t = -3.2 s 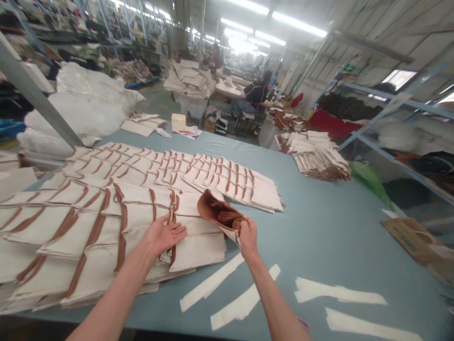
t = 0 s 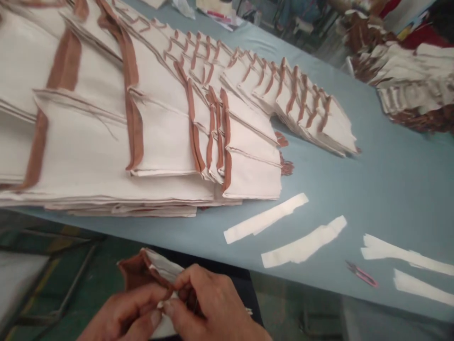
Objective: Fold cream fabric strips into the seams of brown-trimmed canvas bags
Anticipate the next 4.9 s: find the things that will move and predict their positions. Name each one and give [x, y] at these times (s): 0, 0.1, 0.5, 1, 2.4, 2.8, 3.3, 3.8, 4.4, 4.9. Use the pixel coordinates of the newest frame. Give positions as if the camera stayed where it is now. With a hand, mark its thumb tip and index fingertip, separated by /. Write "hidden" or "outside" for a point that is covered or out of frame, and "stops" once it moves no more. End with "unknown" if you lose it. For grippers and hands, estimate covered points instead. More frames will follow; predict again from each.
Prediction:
brown-trimmed canvas bag: [156, 284] [167, 281] outside outside outside outside outside outside outside outside
right hand: [167, 308]/[172, 293] [176, 305]/[177, 299] outside outside outside outside outside outside outside outside

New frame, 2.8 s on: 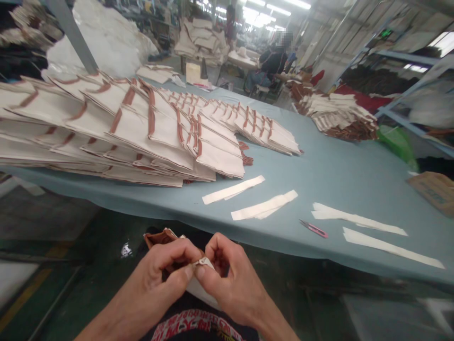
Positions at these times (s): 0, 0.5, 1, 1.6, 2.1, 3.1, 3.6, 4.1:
brown-trimmed canvas bag: [190, 272] [176, 267] [175, 291] [183, 313] [175, 315] [175, 268] [173, 290] [203, 327]
left hand: [198, 266]/[199, 284] [189, 264]/[179, 282] [184, 289]/[173, 315] [175, 292]/[162, 320] [161, 290]/[146, 313] [174, 279]/[172, 304] unknown
right hand: [196, 270]/[209, 269] [179, 280]/[193, 277] [180, 292]/[186, 300] [177, 284]/[173, 303] [166, 275]/[172, 284] [181, 288]/[185, 288] [192, 309]/[191, 304] [201, 336]/[206, 339]

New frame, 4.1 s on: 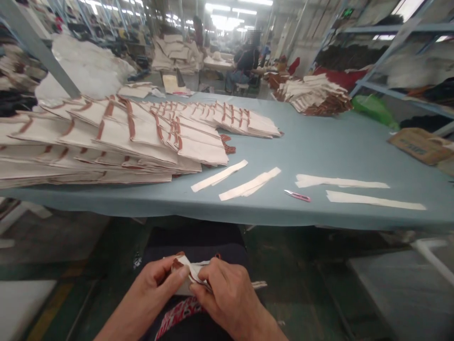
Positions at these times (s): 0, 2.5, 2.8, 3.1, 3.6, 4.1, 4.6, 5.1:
brown-trimmed canvas bag: [193, 275] hidden hidden [193, 228] [188, 231] [193, 228] [201, 228] [204, 218]
right hand: [191, 280]/[198, 286] [212, 197]/[213, 194] [193, 193]/[196, 183] [198, 202]/[201, 187] [202, 197]/[204, 199] [207, 192]/[207, 197] [213, 183]/[212, 188] [210, 184]/[212, 188]

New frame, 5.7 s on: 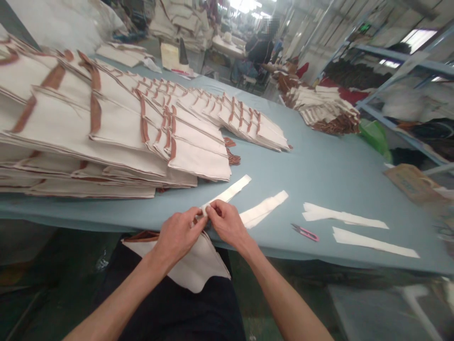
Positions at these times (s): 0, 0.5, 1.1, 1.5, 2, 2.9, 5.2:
brown-trimmed canvas bag: [190, 263] [180, 260] [190, 250] [183, 251] hidden hidden [131, 280]
cream fabric strip: [227, 194] [229, 190] [271, 152] [282, 136] hidden hidden [247, 149]
cream fabric strip: hidden hidden hidden hidden [127, 288] [153, 301] [160, 205]
left hand: [202, 218]/[201, 219] [199, 221]/[203, 214] [193, 221]/[197, 213] [194, 216]/[198, 213] unknown
right hand: [207, 207]/[209, 216] [246, 168]/[250, 172] [287, 142]/[290, 142] [275, 126]/[276, 141] unknown

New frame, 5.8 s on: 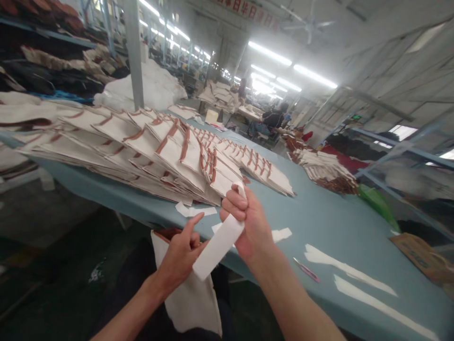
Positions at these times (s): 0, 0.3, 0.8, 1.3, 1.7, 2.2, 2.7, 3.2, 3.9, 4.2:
brown-trimmed canvas bag: [190, 294] [207, 316] [202, 314] [201, 306] [199, 294] [199, 291] [200, 288] [200, 286] [192, 285] [194, 285]
cream fabric strip: [220, 244] [207, 281] [202, 292] [208, 283] [218, 263] [188, 307] [215, 312] [222, 293] [212, 287] [212, 286]
left hand: [207, 240]/[202, 217] [216, 274]/[224, 258] [218, 281]/[224, 281] [221, 280]/[226, 289] [205, 266]/[194, 295] unknown
right hand: [234, 176]/[239, 194] [240, 205]/[237, 231] [241, 278]/[242, 264] [217, 285]/[209, 281] [218, 254]/[214, 272] [192, 285]/[187, 314] [210, 311]/[213, 328] [215, 287]/[219, 299] [208, 283]/[214, 297] [207, 281]/[213, 294]

